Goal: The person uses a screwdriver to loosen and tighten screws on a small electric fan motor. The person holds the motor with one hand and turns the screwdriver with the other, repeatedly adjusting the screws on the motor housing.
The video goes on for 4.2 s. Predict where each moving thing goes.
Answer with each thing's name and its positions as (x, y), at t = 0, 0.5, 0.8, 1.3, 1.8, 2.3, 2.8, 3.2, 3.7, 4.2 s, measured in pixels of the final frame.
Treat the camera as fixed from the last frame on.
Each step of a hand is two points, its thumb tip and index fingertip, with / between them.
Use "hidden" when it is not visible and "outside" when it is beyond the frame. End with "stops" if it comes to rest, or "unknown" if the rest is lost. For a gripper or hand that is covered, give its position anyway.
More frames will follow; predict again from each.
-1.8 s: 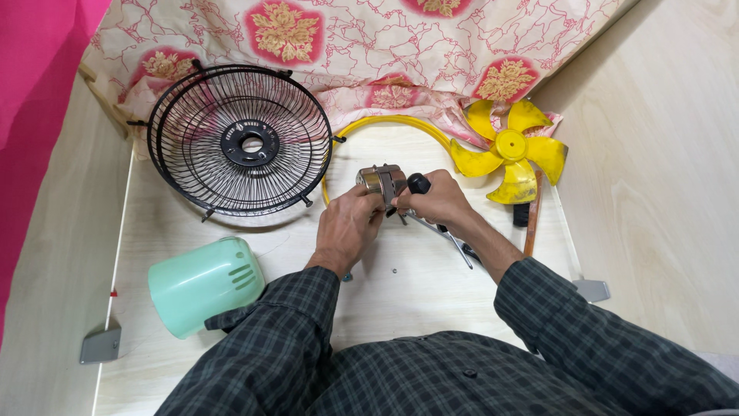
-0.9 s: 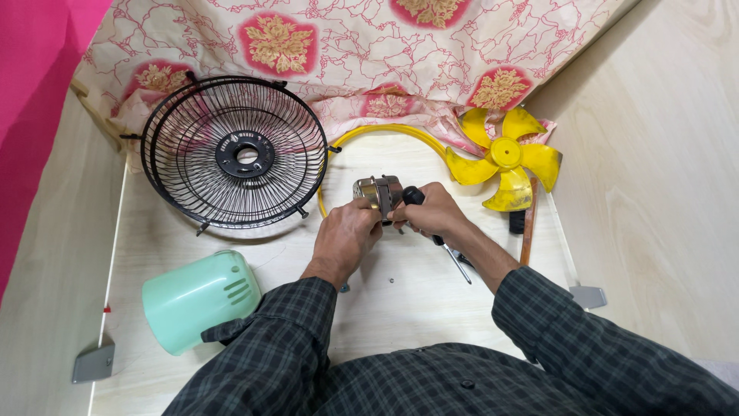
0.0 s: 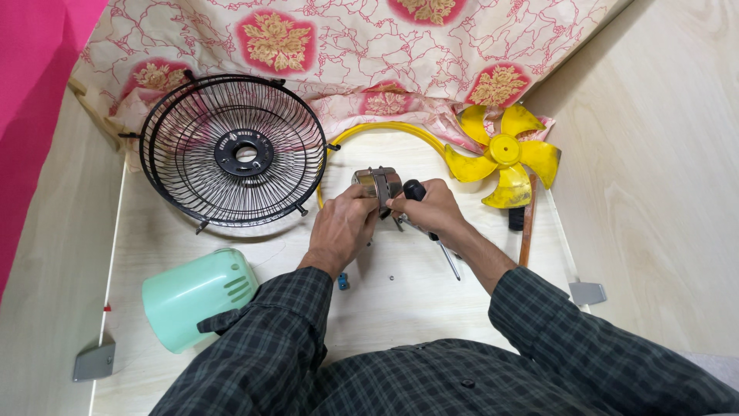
black-handled screwdriver: (433, 236) (430, 238) (431, 236) (427, 238) (432, 237) (432, 235) (430, 233) (431, 234) (462, 194) (449, 200)
right hand: (392, 204)/(397, 211) (391, 200)/(396, 209) (391, 200)/(397, 206) (389, 200)/(396, 210) (392, 201)/(403, 211) (392, 198)/(400, 208) (391, 196)/(398, 207) (390, 196)/(401, 206) (497, 173)/(495, 176) (483, 187)/(481, 189)

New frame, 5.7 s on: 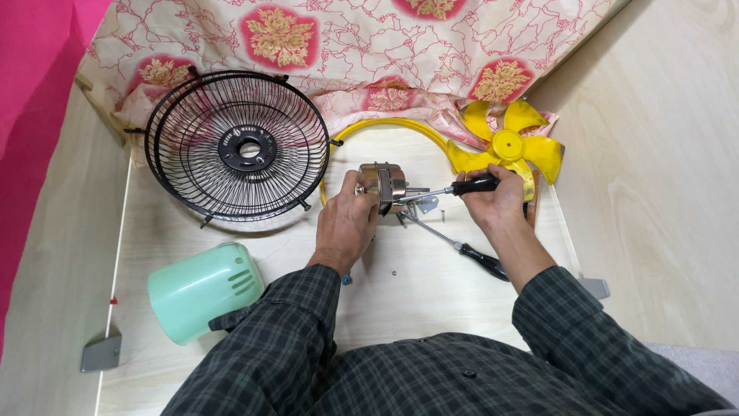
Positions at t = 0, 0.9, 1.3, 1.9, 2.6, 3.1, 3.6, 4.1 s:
black-handled screwdriver: (453, 190) (454, 193) (453, 199) (447, 203) (451, 195) (448, 200) stops
right hand: (491, 167)/(489, 170) (488, 168)/(477, 175) (479, 174)/(483, 190) (481, 197)/(472, 197) (486, 180)/(479, 187) (485, 188)/(475, 194) (483, 195)/(479, 195) (486, 185)/(471, 198)

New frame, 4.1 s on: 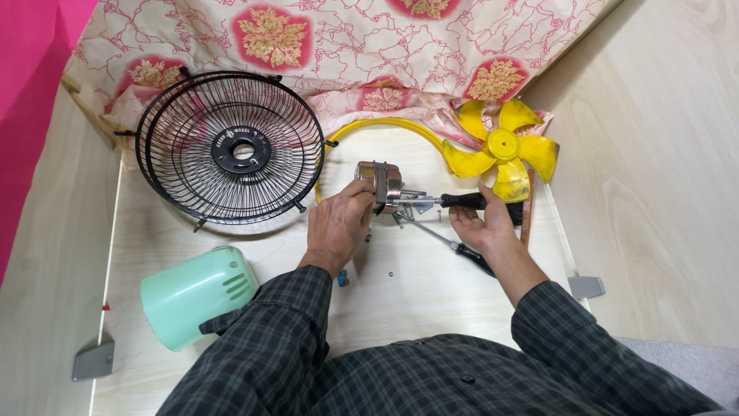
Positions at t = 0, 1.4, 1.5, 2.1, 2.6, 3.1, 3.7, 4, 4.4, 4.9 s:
black-handled screwdriver: (445, 201) (446, 198) (447, 196) (458, 192) (451, 227) (428, 235) stops
right hand: (481, 185)/(466, 198) (483, 184)/(472, 195) (482, 182)/(473, 193) (509, 171)/(501, 175) (398, 193)/(403, 198) (389, 200)/(393, 203) stops

